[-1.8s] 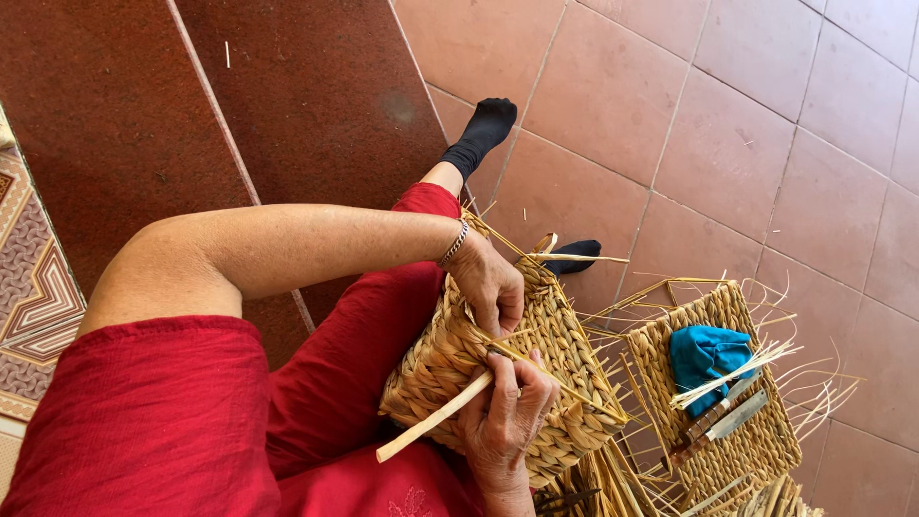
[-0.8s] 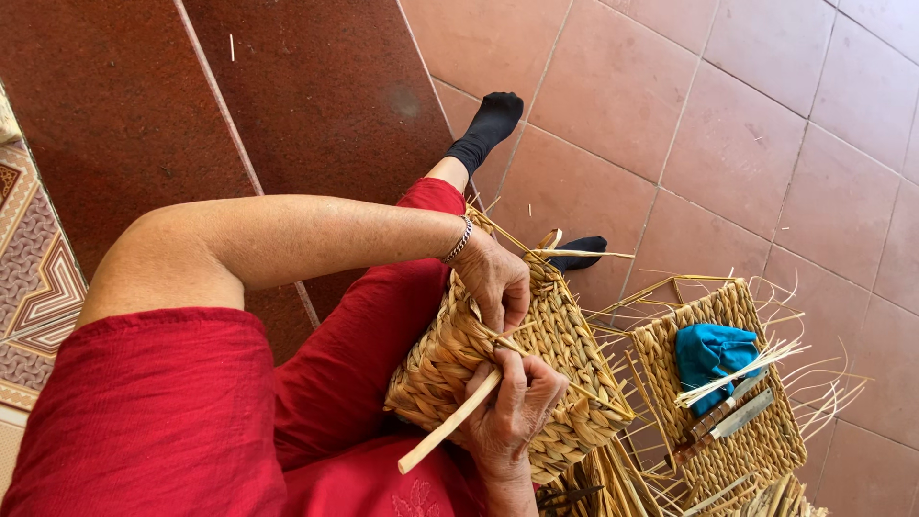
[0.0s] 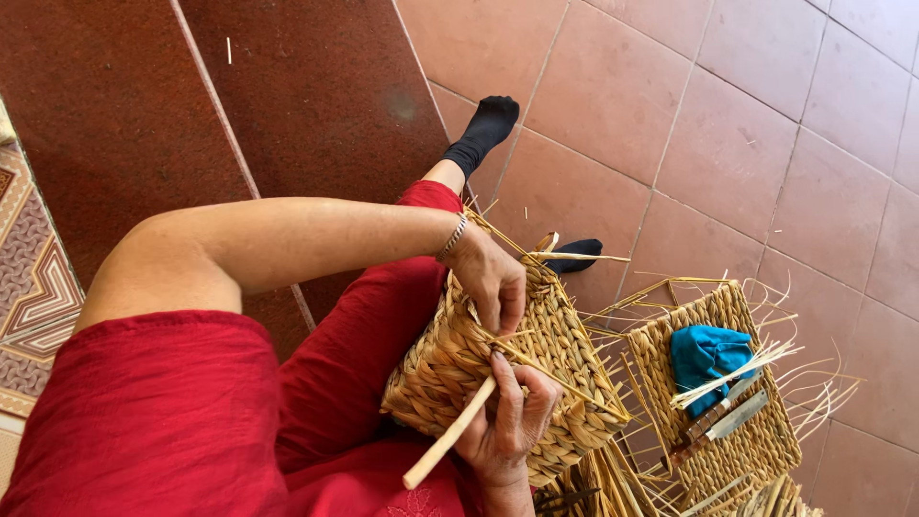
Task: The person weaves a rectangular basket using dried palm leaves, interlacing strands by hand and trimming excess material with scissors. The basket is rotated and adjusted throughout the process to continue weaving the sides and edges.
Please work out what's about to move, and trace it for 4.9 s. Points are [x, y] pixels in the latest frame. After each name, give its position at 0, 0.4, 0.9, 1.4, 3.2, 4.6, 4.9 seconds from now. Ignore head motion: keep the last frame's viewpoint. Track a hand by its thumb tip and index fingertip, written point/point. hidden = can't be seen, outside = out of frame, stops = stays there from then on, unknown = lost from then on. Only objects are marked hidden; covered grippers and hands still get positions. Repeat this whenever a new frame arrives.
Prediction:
dried palm leaf strand: [498, 343] [505, 340] [513, 361] [530, 391] [608, 437] [564, 385] [637, 363]
left hand: [488, 338]/[497, 345] [499, 332]/[541, 332] [506, 358]/[524, 275] [499, 359]/[500, 308] [492, 338]/[475, 334] [536, 313]/[531, 310] [537, 347]/[547, 340]
right hand: [483, 384]/[500, 358] [502, 359]/[517, 342] [548, 393]/[540, 392] [583, 498]/[575, 486] [753, 507]/outside [533, 360]/[571, 335] [562, 351]/[581, 325]

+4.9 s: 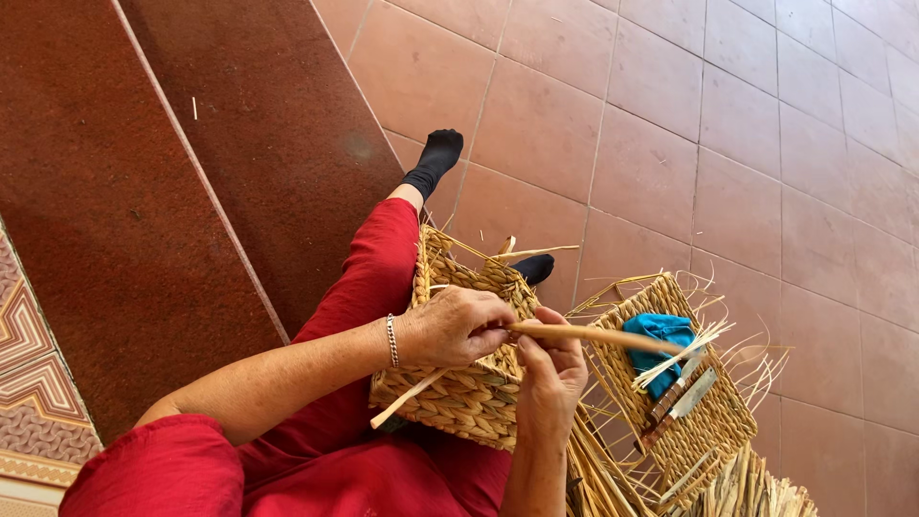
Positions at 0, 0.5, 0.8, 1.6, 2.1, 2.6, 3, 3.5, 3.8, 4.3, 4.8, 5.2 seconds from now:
dried palm leaf strand: [589, 335] [614, 357] [642, 355] [498, 223] [550, 299] [608, 295] [591, 309] [494, 328] [479, 357] [477, 369] [498, 376] [504, 333]
left hand: [502, 333]/[509, 326] [500, 344]/[495, 334] [505, 343]/[498, 334] [496, 230]/[500, 246] [471, 335]/[491, 311] [482, 322]/[505, 308] [465, 361]/[462, 353] [467, 353]/[470, 338] [466, 351]/[473, 345] [468, 352]/[472, 330] [468, 359]/[458, 349] [467, 365]/[476, 350]
right hand: [525, 337]/[538, 312] [645, 384]/[668, 353] [751, 409]/[776, 367] [706, 432]/[668, 447] [516, 384]/[540, 345] [510, 322]/[511, 323] [508, 321]/[513, 315] [522, 323]/[553, 313] [472, 376]/[494, 363] [471, 392]/[482, 400] [511, 392]/[531, 388] [520, 320]/[543, 310]

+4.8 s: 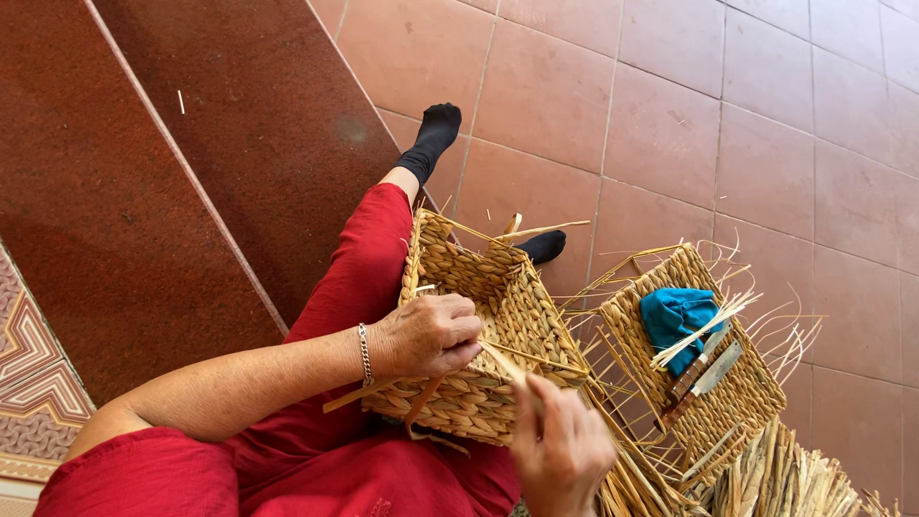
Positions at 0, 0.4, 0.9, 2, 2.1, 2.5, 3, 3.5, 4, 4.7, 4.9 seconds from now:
woven rectangular basket: [474, 330] [466, 329] [469, 325] [469, 328] [467, 329] [461, 324] [456, 329] stops
dried palm leaf strand: [505, 365] [511, 319] [487, 356] [503, 356] [501, 360] [494, 367] [508, 328] [486, 361] [516, 378] [502, 352] [497, 360]
left hand: [474, 348]/[463, 339] [473, 354]/[482, 338] [472, 345]/[480, 341] [481, 348]/[482, 348] [486, 344]/[481, 345] [474, 340]/[490, 323] [473, 360]/[491, 342] [477, 350]/[471, 354] [479, 351]/[483, 333] [483, 353]/[482, 349] [491, 356]/[484, 363]
right hand: [519, 382]/[540, 377] [527, 305]/[551, 294] [473, 377]/[500, 364] [511, 351]/[529, 352] [487, 375]/[512, 363] [476, 377]/[496, 381] [515, 313]/[546, 314] [474, 377]/[500, 365] [515, 379]/[530, 381] [555, 322]/[585, 312] [500, 371]/[516, 367]

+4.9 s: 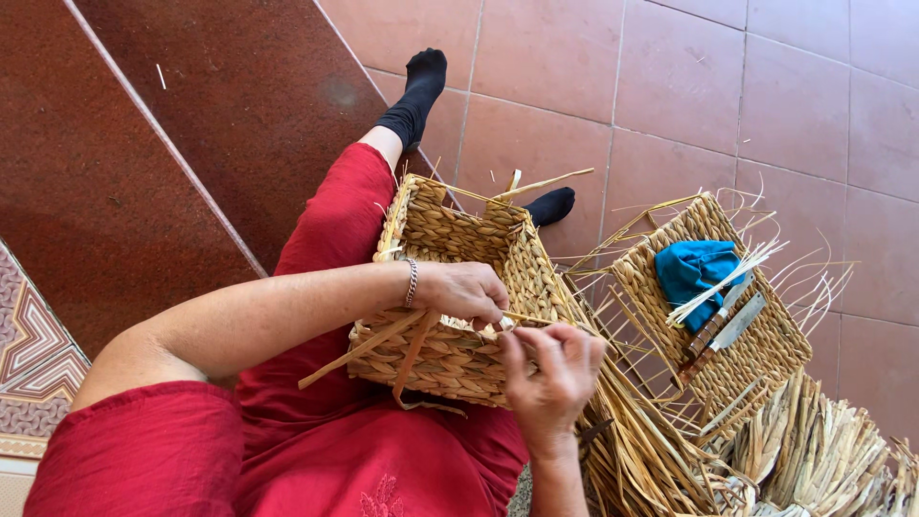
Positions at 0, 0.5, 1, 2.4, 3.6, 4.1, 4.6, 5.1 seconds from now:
dried palm leaf strand: [504, 325] [501, 334] [502, 345] [505, 331] [545, 279] [519, 294] [529, 296] [522, 279]
left hand: [499, 321]/[492, 328] [486, 333]/[484, 322] [471, 335]/[478, 329] [502, 316]/[497, 332] [531, 300]/[523, 300] [519, 300]/[517, 279] [547, 261]/[549, 251] [523, 267]/[529, 223]
right hand: [506, 336]/[523, 331] [507, 348]/[509, 344] [503, 364]/[508, 364] [509, 335]/[519, 334] [585, 324]/[600, 305] [545, 332]/[573, 298] [537, 341]/[570, 307] [580, 403]/[588, 409]

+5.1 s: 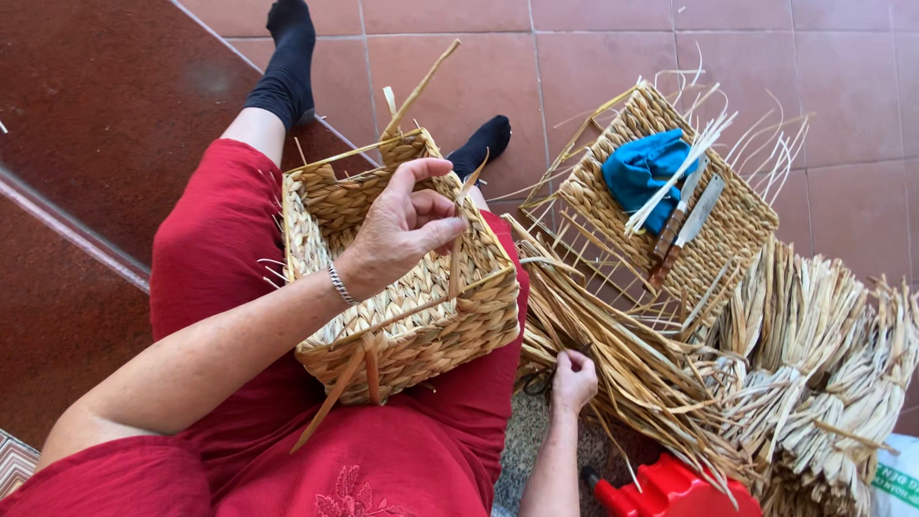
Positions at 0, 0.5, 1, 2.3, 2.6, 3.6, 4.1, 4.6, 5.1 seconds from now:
dark metal scissors: [541, 382] [572, 372] [543, 358] [542, 375] hidden hidden hidden hidden hidden
dried palm leaf strand: [458, 237] [469, 253] [518, 234] [459, 266] [460, 269] [466, 280] [472, 285] [467, 284] [492, 298]
left hand: [455, 224]/[450, 174] [470, 237]/[480, 231] [499, 249]/[511, 243] [442, 244]/[451, 236] [457, 255]/[464, 247] [465, 274]/[476, 267] [478, 282]/[476, 283] [480, 283]/[481, 290] [461, 283]/[474, 262]
right hand: [563, 332]/[573, 335] [556, 366]/[582, 366] [562, 362]/[550, 290] [532, 367]/[564, 347] [558, 313]/[575, 300] [485, 290]/[522, 259] [487, 295]/[514, 283] [480, 302]/[487, 295] [508, 307]/[508, 310]

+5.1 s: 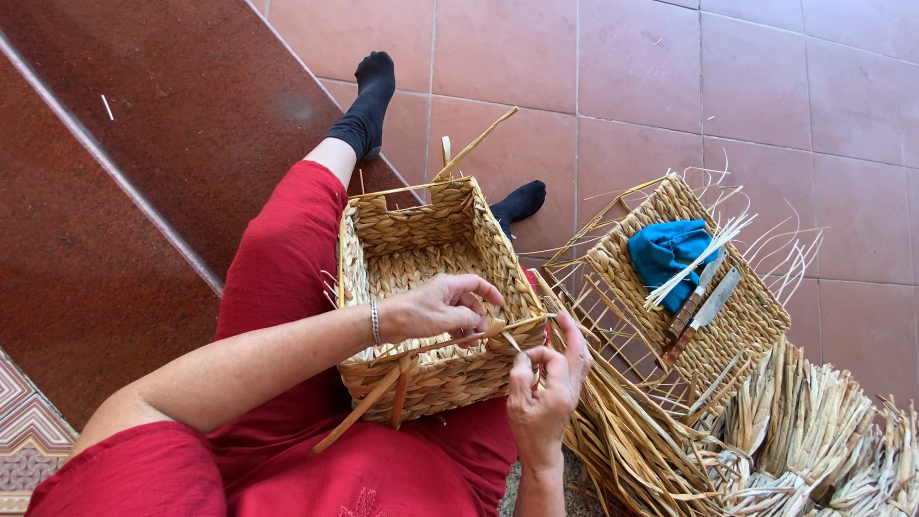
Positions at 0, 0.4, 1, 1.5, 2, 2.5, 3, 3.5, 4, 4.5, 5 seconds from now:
dried palm leaf strand: [513, 343] [520, 346] [510, 337] [498, 319] [498, 321] [499, 320] [497, 319] [501, 324] [519, 337] [520, 323] [515, 327]
left hand: [485, 324]/[499, 307] [495, 332]/[494, 327] [494, 344]/[499, 321] [500, 301]/[497, 308] [480, 318]/[494, 310] [495, 316]/[500, 310] [495, 320]/[497, 324] [496, 321]/[501, 322] [510, 317]/[503, 319] [507, 316]/[505, 323] [504, 316]/[499, 307]
right hand: [527, 355]/[526, 357] [550, 363]/[545, 351] [532, 341]/[522, 356] [519, 333]/[545, 310] [510, 335]/[545, 313] [510, 335]/[548, 314] [504, 339]/[513, 332] [514, 334]/[514, 332] [540, 347]/[533, 347] [525, 331]/[532, 320] [510, 335]/[531, 322]

